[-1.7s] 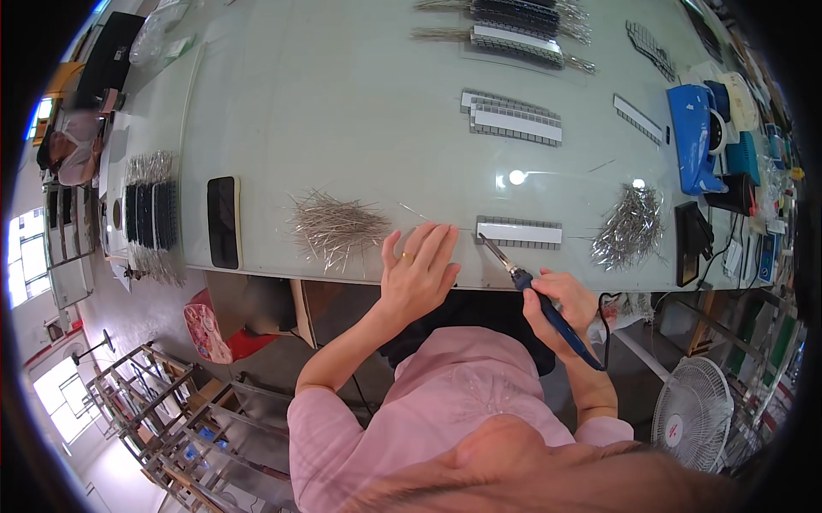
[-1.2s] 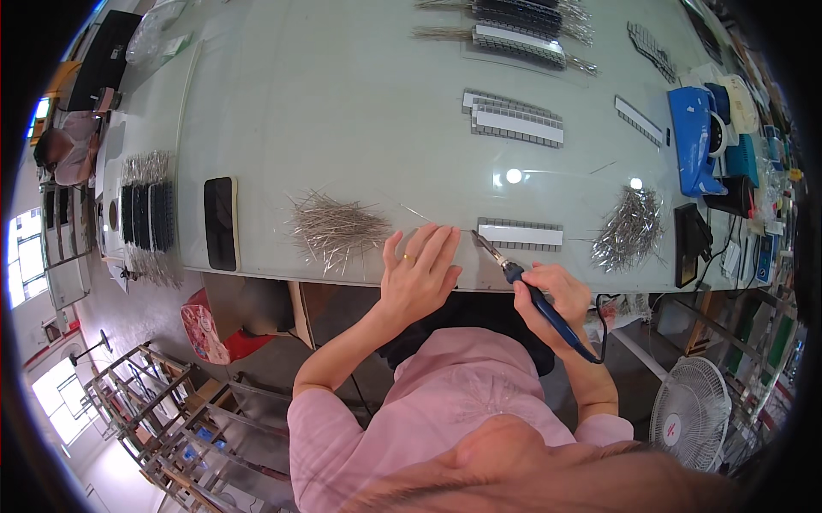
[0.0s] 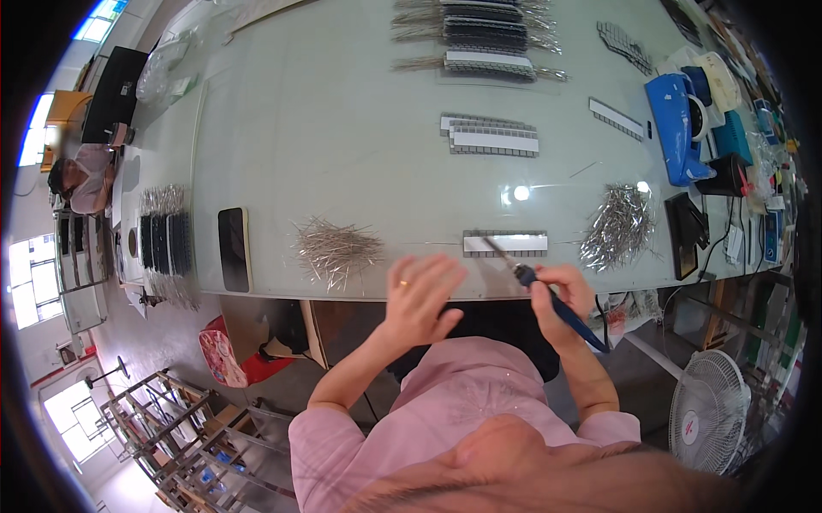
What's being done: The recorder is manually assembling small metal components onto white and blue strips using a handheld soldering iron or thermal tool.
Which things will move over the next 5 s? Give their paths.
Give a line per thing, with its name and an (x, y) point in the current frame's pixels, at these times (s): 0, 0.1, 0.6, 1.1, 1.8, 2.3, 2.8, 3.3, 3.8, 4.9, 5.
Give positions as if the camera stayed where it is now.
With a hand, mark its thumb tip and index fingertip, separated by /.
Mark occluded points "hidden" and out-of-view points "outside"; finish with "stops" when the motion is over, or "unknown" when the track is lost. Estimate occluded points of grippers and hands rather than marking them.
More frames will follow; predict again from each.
blue-handled soldering iron: (534, 283) (564, 282) (603, 285) (614, 270) (610, 261) (603, 264) (613, 261) (614, 266) (576, 299) (575, 297) (570, 296)
white and blue strip: (505, 244) (505, 244) (503, 264) (469, 212) (490, 63) stops
white and blue strip: (496, 141) (496, 141) (496, 141) (496, 141) (496, 141) (490, 155) (491, 228) (491, 231) (492, 240) stops
left hand: (462, 309)/(460, 266) (498, 316)/(500, 270) (498, 301)/(504, 261) (458, 207)/(473, 194) (474, 110)/(490, 86) (488, 173)/(499, 144) (528, 268)/(545, 233) (518, 285)/(542, 250) (484, 288)/(501, 254) stops
right hand: (532, 282)/(541, 277) (562, 282)/(569, 277) (603, 282)/(608, 278) (615, 263)/(619, 262) (612, 254)/(615, 253) (603, 257)/(606, 255) (613, 254)/(617, 252) (613, 262)/(616, 261) (576, 300)/(582, 297) (569, 296)/(579, 294) (567, 295)/(577, 293)

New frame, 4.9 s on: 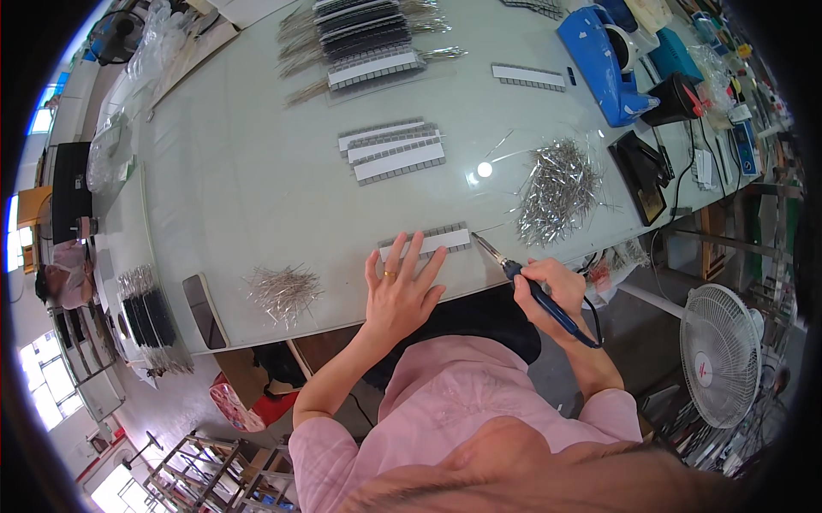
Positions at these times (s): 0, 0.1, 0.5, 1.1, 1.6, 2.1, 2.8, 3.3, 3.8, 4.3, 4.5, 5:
blue-handled soldering iron: (523, 278) (517, 278) (546, 268) (500, 281) (466, 284) (436, 282) (549, 234) (572, 228) (565, 227) stops
white and blue strip: (425, 244) (420, 246) (421, 247) (421, 247) (421, 247) (421, 247) (422, 247) (440, 296) (373, 66) stops
white and blue strip: (399, 162) (399, 162) (399, 162) (399, 162) (399, 162) (399, 162) (399, 162) (399, 162) (399, 162) (399, 162) (399, 162) (403, 183)
left hand: (436, 285)/(441, 249) (434, 286)/(439, 250) (341, 287)/(315, 260) (372, 290)/(343, 260) (392, 290)/(371, 259) (394, 292)/(373, 258) (462, 299)/(439, 245) (430, 293)/(442, 274) (367, 69)/(373, 52) (377, 78)/(374, 56) (381, 82)/(376, 54) (417, 232)/(410, 191)
right hand: (516, 278)/(526, 274) (514, 277)/(523, 273) (546, 268)/(548, 261) (495, 281)/(504, 270) (463, 283)/(469, 276) (434, 284)/(439, 278) (552, 224)/(551, 227) (574, 221)/(573, 222) stops

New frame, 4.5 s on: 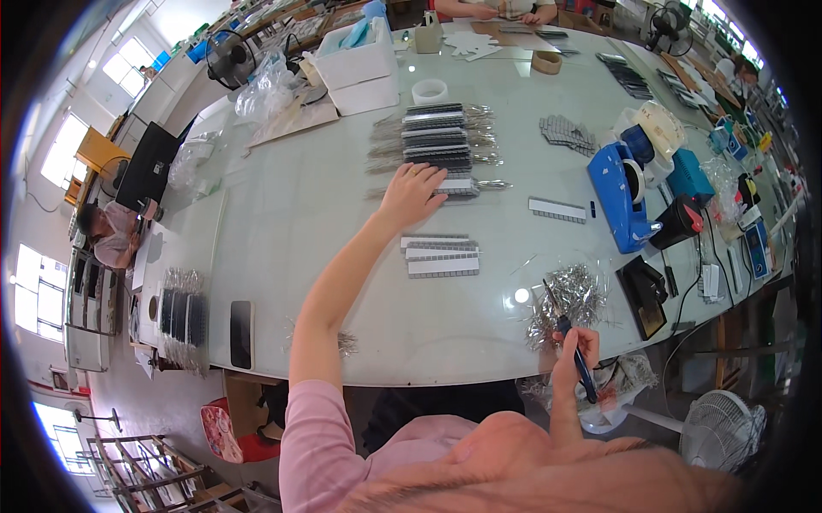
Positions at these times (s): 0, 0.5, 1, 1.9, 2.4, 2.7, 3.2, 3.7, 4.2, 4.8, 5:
blue-handled soldering iron: (569, 336) (571, 336) (575, 339) (538, 369) (532, 370) (527, 366) (535, 362) (509, 370) (494, 374) (476, 366) (468, 365)
white and blue strip: (443, 265) (444, 281) (442, 329) (453, 332) (451, 332) (450, 332) (457, 331) stops
left hand: (444, 196)/(444, 172) (446, 323)/(448, 289) (518, 359)/(519, 322) (452, 372)/(459, 341) unknown
right hand: (573, 330)/(574, 330) (573, 331)/(575, 330) (575, 333)/(578, 332) (535, 368)/(541, 368) (529, 369)/(535, 366) (529, 364)/(535, 362) (535, 363)/(539, 358) (507, 369)/(514, 362) (493, 372)/(500, 367) (473, 367)/(479, 361) (466, 367)/(472, 362)

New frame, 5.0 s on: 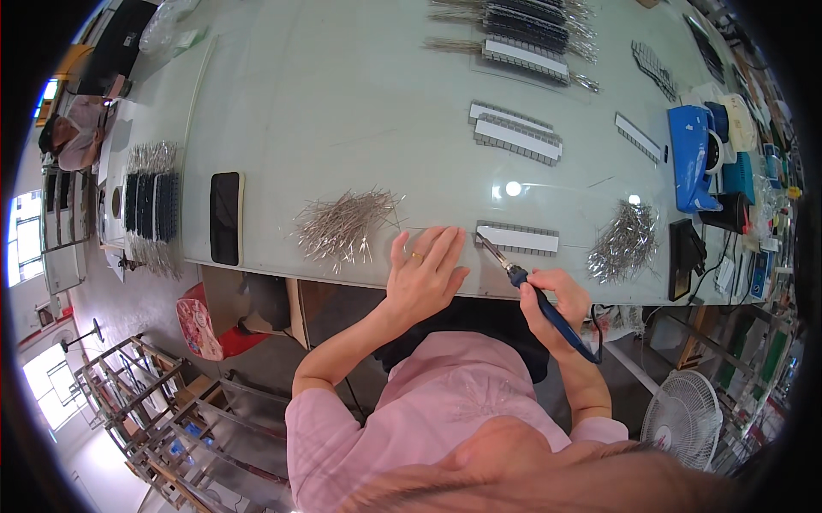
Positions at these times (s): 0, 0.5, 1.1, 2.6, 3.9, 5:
blue-handled soldering iron: (527, 283) (517, 280) (597, 275) (613, 273) (617, 272) (582, 302)
white and blue strip: (518, 239) (518, 239) (514, 236) (523, 56) (529, 59) (529, 59)
white and blue strip: (518, 139) (518, 139) (518, 139) (518, 139) (504, 223) (501, 233)
left hand: (460, 268)/(459, 233) (458, 268)/(460, 233) (516, 307)/(524, 240) (519, 60)/(535, 51) (529, 269)/(551, 235) (485, 278)/(505, 244)
right hand: (522, 285)/(533, 281) (513, 280)/(524, 276) (604, 271)/(601, 270) (616, 269)/(618, 267) (617, 267)/(621, 266) (580, 299)/(588, 300)

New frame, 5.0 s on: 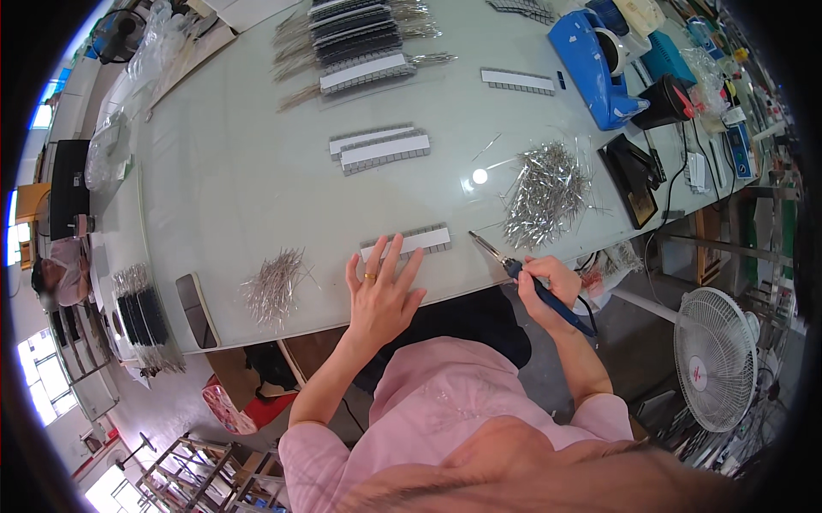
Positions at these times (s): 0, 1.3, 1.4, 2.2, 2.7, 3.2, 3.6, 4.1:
blue-handled soldering iron: (523, 276) (548, 275) (543, 274) (478, 280) (441, 282) (429, 282) (433, 274) (506, 234)
white and blue strip: (406, 244) (427, 239) stops
left hand: (416, 288)/(419, 251) (374, 301)/(362, 275) (362, 304)/(348, 280) (384, 293)/(364, 260) (391, 289)/(372, 253) (391, 293)/(372, 259) (416, 325)/(410, 315) (456, 299)/(443, 255)
right hand: (519, 273)/(528, 271) (536, 270)/(542, 271) (535, 270)/(540, 269) (479, 277)/(482, 273) (439, 282)/(444, 277) (426, 282)/(432, 277) (431, 271)/(434, 268) (501, 229)/(502, 225)

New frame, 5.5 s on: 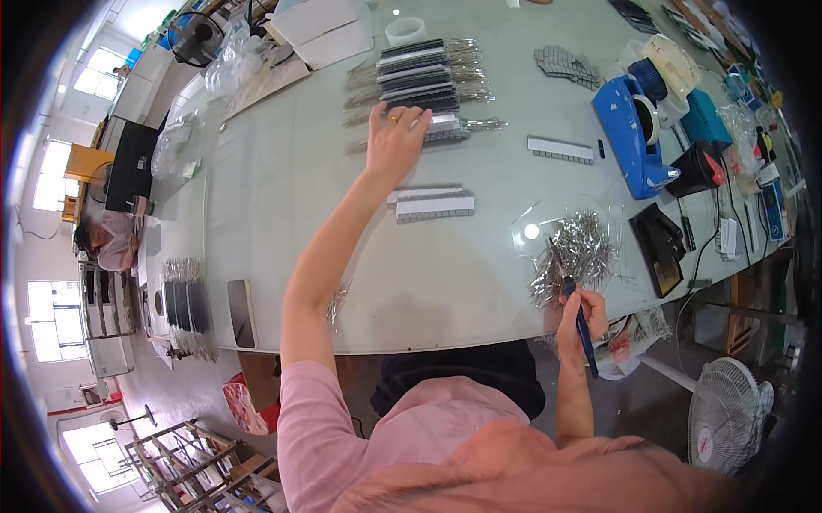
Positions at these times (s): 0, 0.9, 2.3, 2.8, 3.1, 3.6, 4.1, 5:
blue-handled soldering iron: (573, 299) (573, 299) (574, 294) (577, 297) (575, 297) (570, 319) (539, 343) (536, 337)
white and blue strip: (435, 206) (439, 204) (439, 290) (437, 291) (437, 291) (441, 293) (445, 295) (453, 300)
left hand: (420, 128)/(428, 113) (435, 217)/(442, 186) (465, 307)/(479, 282) (492, 322)/(504, 290) (496, 324)/(507, 293) (448, 329)/(454, 295) (452, 330)/(455, 300) (458, 333)/(461, 304)
right hand: (573, 294)/(576, 290) (572, 295)/(576, 290) (574, 290)/(577, 286) (578, 291)/(580, 290) (577, 289)/(580, 290) (573, 313)/(577, 311) (537, 340)/(544, 340) (532, 334)/(541, 334)

